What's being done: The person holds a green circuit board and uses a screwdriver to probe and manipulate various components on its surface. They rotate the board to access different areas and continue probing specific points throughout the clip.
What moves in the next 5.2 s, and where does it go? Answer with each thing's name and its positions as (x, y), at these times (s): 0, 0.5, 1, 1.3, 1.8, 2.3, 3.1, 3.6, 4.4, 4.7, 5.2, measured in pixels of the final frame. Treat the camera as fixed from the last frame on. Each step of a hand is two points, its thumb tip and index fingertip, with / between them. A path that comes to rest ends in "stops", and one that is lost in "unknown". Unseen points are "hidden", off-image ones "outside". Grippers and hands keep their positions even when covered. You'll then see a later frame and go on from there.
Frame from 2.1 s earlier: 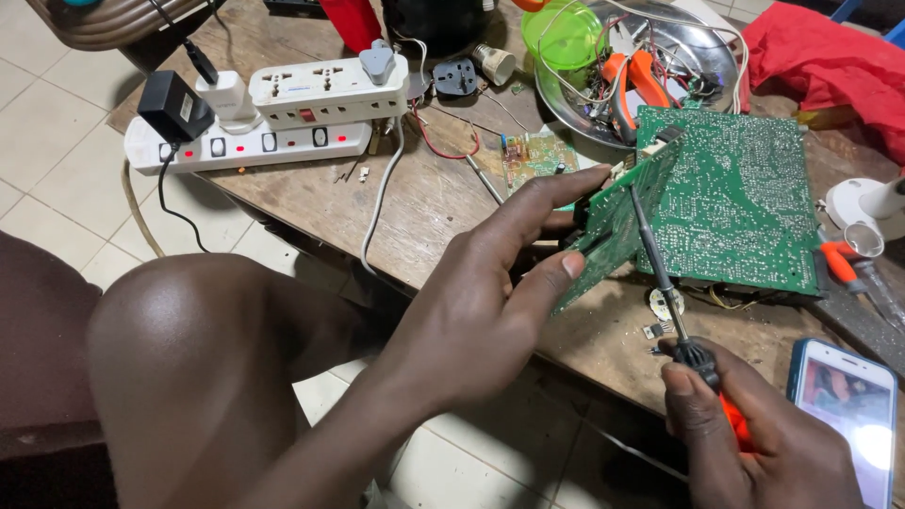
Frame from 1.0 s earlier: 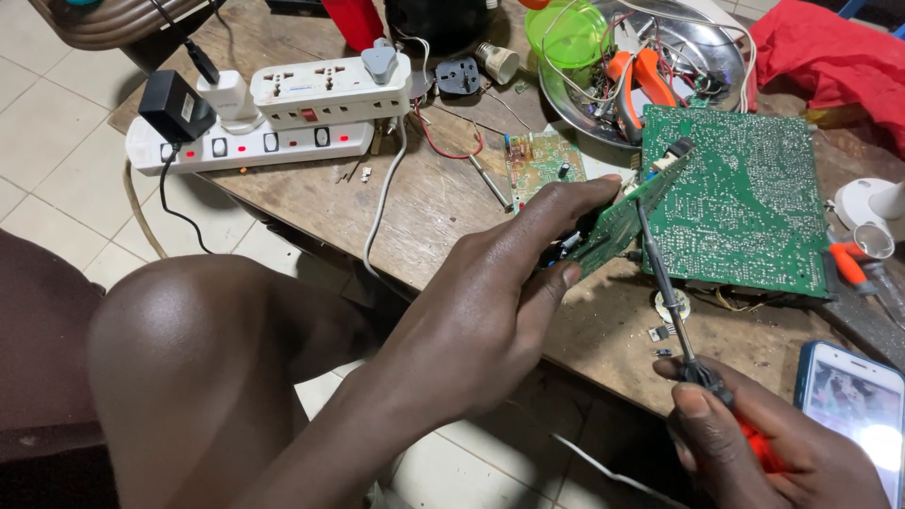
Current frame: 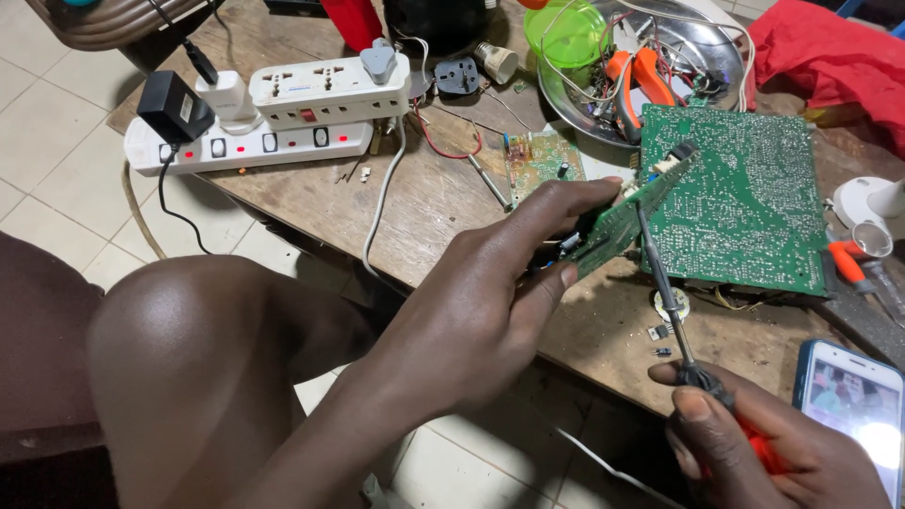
notched green circuit board: (619, 221) (606, 240) (596, 255) (593, 259) (589, 251) (581, 252) (574, 259) (564, 258) (553, 237) (566, 258) (583, 270)
soldering iron with red handle: (696, 376) (664, 371) (660, 369) (669, 368) (668, 368) (680, 356) (684, 357) (680, 357) (664, 358) (668, 362) (675, 371)
left hand: (567, 273)/(617, 190) (583, 247)/(585, 196) (579, 229)/(589, 194) (576, 231)/(588, 193) (576, 231)/(590, 187) (569, 215)/(590, 171) (565, 214)/(588, 185) (571, 223)/(587, 186) (573, 238)/(575, 190) (571, 229)/(583, 193) (547, 208)/(580, 186)
right hand: (682, 392)/(654, 372) (654, 391)/(631, 378) (651, 389)/(632, 371) (655, 387)/(640, 368) (655, 386)/(644, 356) (663, 361)/(687, 334) (665, 358)/(693, 336) (664, 357)/(689, 337) (646, 368)/(663, 337) (655, 376)/(669, 343) (667, 381)/(640, 362)

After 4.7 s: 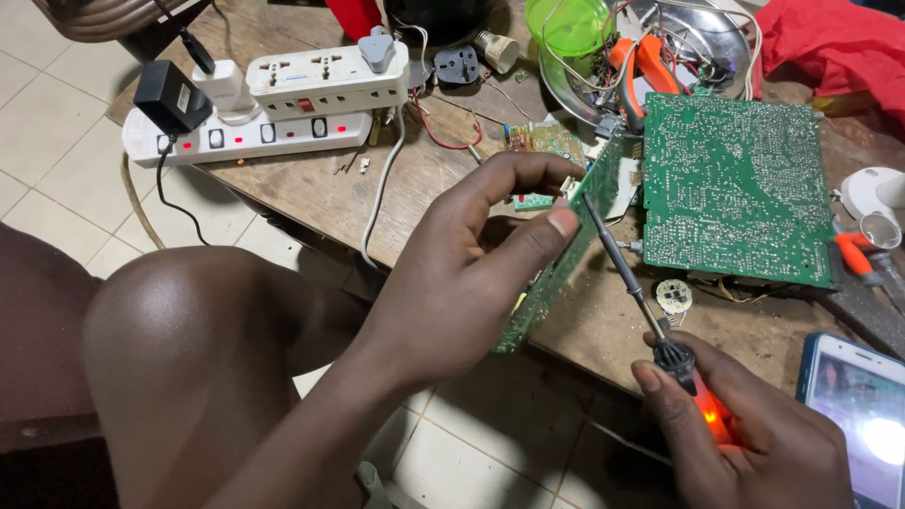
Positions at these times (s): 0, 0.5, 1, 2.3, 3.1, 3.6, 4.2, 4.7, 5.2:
notched green circuit board: (566, 247) (583, 259) (600, 279) (733, 323) (655, 462) (657, 285) (502, 202) (458, 251) (470, 240)
soldering iron with red handle: (670, 355) (677, 363) (699, 370) hidden (825, 372) (831, 344) (759, 342) (700, 370) (722, 332)
left hand: (571, 217)/(584, 181) (546, 196)/(581, 174) (546, 201)/(582, 172) (592, 233)/(600, 254) (667, 403)/(648, 435) (563, 226)/(555, 290) (436, 138)/(485, 140) (405, 202)/(446, 197) (417, 193)/(447, 192)
right hand: (657, 369)/(671, 335) (669, 374)/(641, 354) (698, 379)/(651, 365) (834, 356)/(826, 322) (801, 421)/(752, 369) (855, 352)/(778, 373) (714, 394)/(709, 328) (690, 404)/(682, 425) (713, 345)/(735, 328)

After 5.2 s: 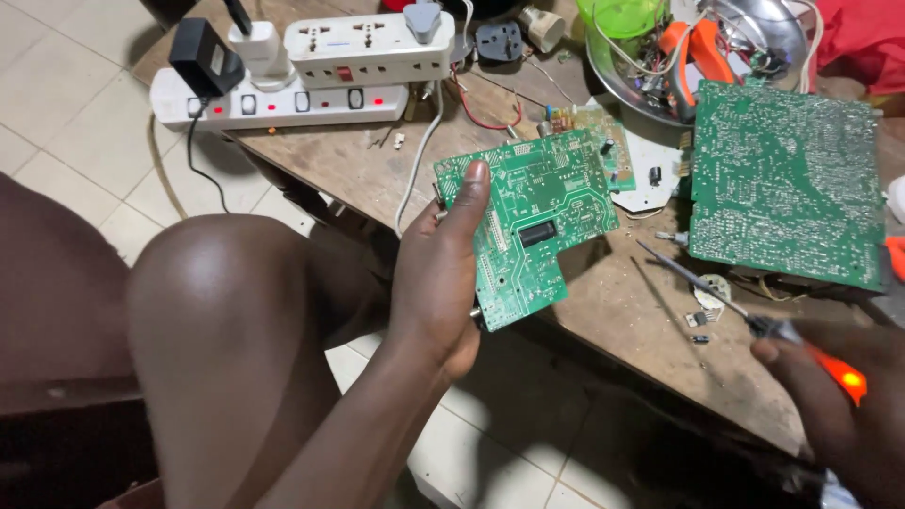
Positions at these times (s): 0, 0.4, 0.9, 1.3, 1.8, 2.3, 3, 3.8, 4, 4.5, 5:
notched green circuit board: (526, 219) (522, 219) (526, 220) (528, 226) (530, 227) (533, 232) (537, 236) (537, 239) (539, 241) (542, 242) (533, 231)
soldering iron with red handle: (765, 328) (769, 309) (753, 303) (758, 308) (764, 312) (758, 308) (750, 305) (735, 312) (752, 324) (758, 334) (731, 296)
left hand: (479, 167)/(503, 168) (477, 167)/(489, 170) (480, 170)/(506, 168) (487, 175)/(510, 177) (491, 178)/(510, 179) (497, 183)/(510, 181) (504, 188)/(517, 180) (507, 191)/(509, 182) (509, 192)/(512, 183) (515, 199)/(527, 190) (500, 197)/(509, 191)
right hand: (757, 340)/(777, 324) (767, 322)/(789, 309) (745, 314)/(765, 326) (752, 323)/(781, 304) (758, 325)/(791, 305) (753, 328)/(781, 306) (750, 326)/(763, 298) (734, 328)/(764, 363) (746, 338)/(778, 379) (760, 353)/(768, 363) (722, 320)/(728, 322)

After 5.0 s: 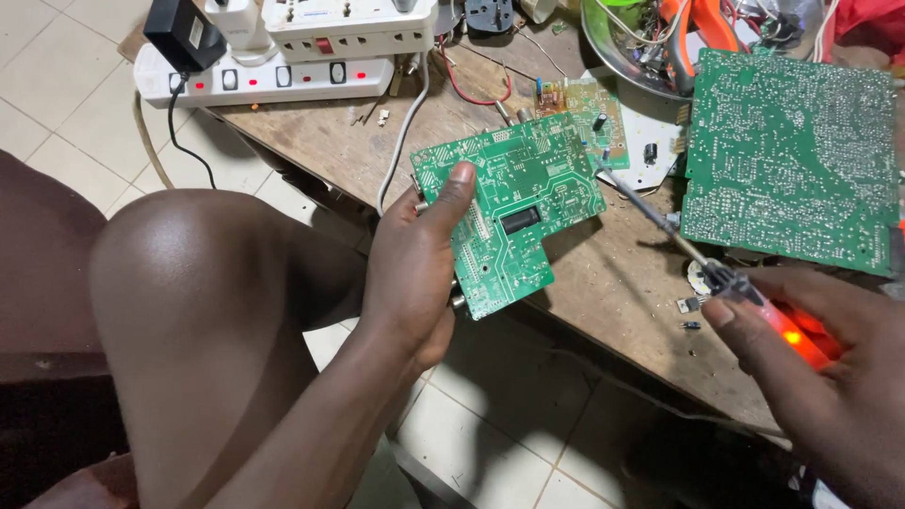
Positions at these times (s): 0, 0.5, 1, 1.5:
notched green circuit board: (508, 208) (527, 224) (535, 232) (557, 238)
soldering iron with red handle: (720, 279) (833, 222) (826, 198) (838, 207)
large square green circuit board: (793, 161) (792, 155) (803, 131) (805, 134)
left hand: (470, 171)/(485, 166) (498, 199)/(500, 179) (511, 209)/(511, 182) (531, 223)/(521, 196)
right hand: (708, 304)/(717, 307) (755, 274)/(836, 257) (759, 235)/(848, 238) (777, 232)/(819, 250)

